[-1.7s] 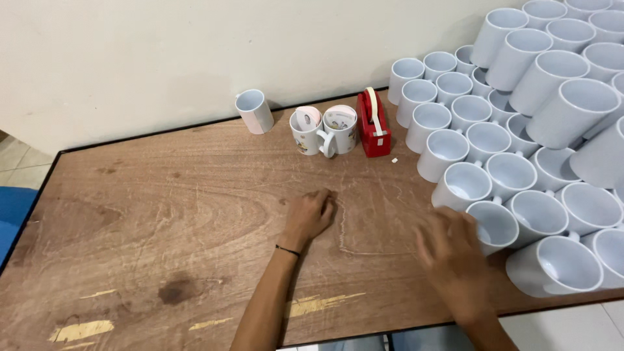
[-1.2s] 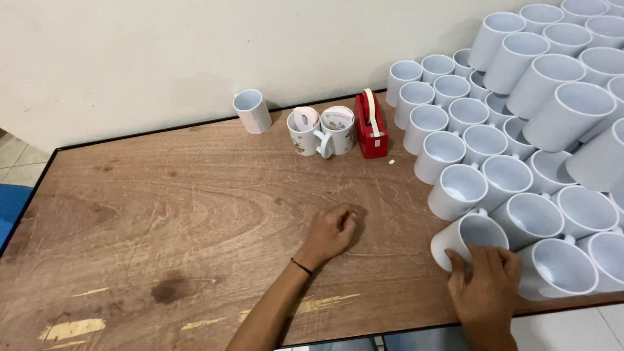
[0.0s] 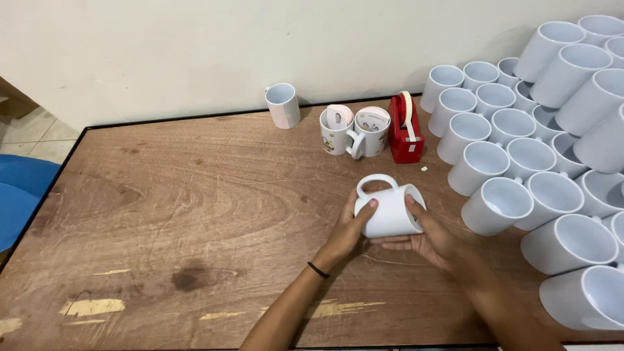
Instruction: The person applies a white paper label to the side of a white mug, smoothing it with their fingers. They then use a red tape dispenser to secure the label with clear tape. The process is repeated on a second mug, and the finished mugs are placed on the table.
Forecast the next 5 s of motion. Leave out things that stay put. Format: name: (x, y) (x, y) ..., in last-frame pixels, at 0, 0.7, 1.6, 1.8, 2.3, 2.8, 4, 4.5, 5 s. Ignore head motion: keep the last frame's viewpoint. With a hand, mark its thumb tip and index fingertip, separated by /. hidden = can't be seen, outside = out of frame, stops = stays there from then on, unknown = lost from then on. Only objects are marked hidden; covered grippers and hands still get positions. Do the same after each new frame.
white ceramic mug: (390, 212) (360, 205) (360, 205) (362, 206) (380, 212) (385, 224) (382, 210) (379, 215) (377, 216)
white paper label: hidden hidden (369, 120) (371, 104) (387, 195) (383, 211) (381, 202) stops
left hand: (372, 198)/(370, 187) (349, 197)/(340, 191) (354, 197)/(348, 203) (355, 200)/(351, 203) (368, 222)/(367, 217) (367, 205)/(372, 226) (368, 199)/(372, 205) stops
right hand: (406, 191)/(385, 209) (385, 178)/(395, 174) (386, 112)/(389, 125) (390, 98)/(393, 100) (393, 200)/(396, 201) (394, 212)/(383, 212) (396, 213)/(392, 188) (392, 212)/(388, 191) (392, 213)/(387, 194)

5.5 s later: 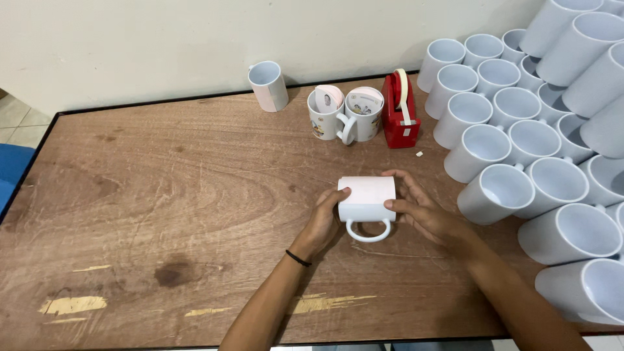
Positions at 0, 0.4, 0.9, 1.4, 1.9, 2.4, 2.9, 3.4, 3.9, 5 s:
small piece of tape: hidden hidden hidden hidden hidden hidden hidden hidden (409, 123) (385, 212)
left hand: (352, 187)/(358, 192) (355, 185)/(364, 187) (349, 196)/(345, 167) (359, 198)/(353, 178) (363, 195)/(354, 177) (359, 193)/(352, 178) (360, 198)/(353, 179) (359, 199)/(352, 178) (359, 198)/(352, 178) (373, 210)/(354, 182)
right hand: (385, 203)/(383, 173) (385, 204)/(383, 172) (392, 203)/(384, 174) (393, 200)/(384, 176) (395, 196)/(384, 175) (399, 186)/(385, 172) (411, 119)/(412, 117) (410, 117)/(410, 115) (410, 127)/(420, 127) (388, 210)/(411, 221)

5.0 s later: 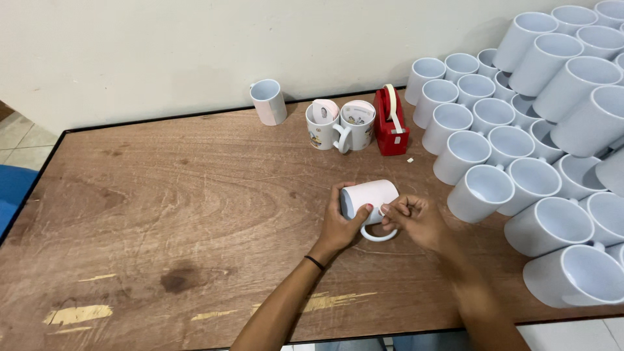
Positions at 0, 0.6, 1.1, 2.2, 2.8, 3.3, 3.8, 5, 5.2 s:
white ceramic mug: (370, 202) (373, 204) (374, 204) (374, 209) (378, 206) (385, 217) (386, 212) (369, 213) (355, 201)
white paper label: (372, 195) (376, 199) (377, 199) (375, 203) (378, 200) (388, 214) (387, 212) (370, 215) (357, 205)
left hand: (371, 206)/(352, 183) (379, 215)/(360, 188) (379, 216)/(360, 188) (367, 206)/(359, 185) (374, 210)/(361, 185) (384, 233)/(372, 197) (372, 206)/(371, 183) (352, 196)/(357, 189) (337, 191)/(340, 178)
right hand: (384, 208)/(406, 217) (386, 214)/(409, 220) (384, 213)/(407, 222) (369, 216)/(396, 177) (379, 206)/(408, 172) (400, 186)/(381, 193) (399, 194)/(388, 191) (399, 180)/(376, 186) (402, 163)/(400, 156)

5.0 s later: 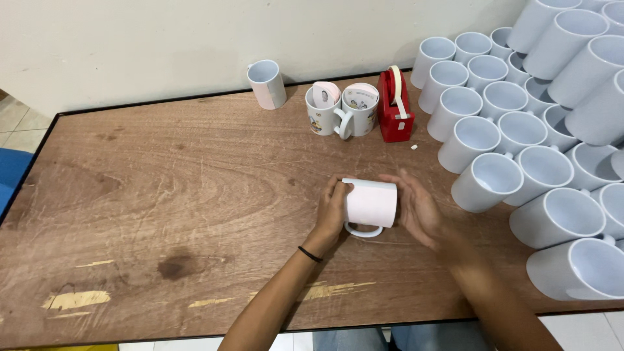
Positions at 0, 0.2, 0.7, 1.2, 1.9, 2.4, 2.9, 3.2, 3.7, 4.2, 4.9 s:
white ceramic mug: (370, 204) (355, 191) (343, 181) (344, 184) (342, 184) (353, 194) (354, 240) stops
white paper label: (371, 206) (357, 195) (347, 191) (350, 195) (349, 194) (353, 202) (351, 241) stops
small piece of tape: hidden hidden hidden (405, 106) (404, 118) (380, 148) (355, 205) hidden hidden hidden hidden
left hand: (352, 185)/(358, 179) (337, 180)/(341, 166) (333, 194)/(324, 167) (335, 196)/(327, 169) (330, 195)/(323, 168) (334, 187)/(343, 168) (355, 208)/(367, 207) (359, 214)/(364, 217) (356, 206)/(362, 216) stops
right hand: (402, 170)/(378, 175) (405, 151)/(404, 144) (403, 108)/(403, 109) (407, 113)/(411, 109) (405, 122)/(415, 119) (386, 148)/(395, 133) (361, 225)/(371, 208) (359, 226)/(361, 212) (359, 226)/(364, 205) (359, 225)/(366, 206) (364, 223)/(373, 208)

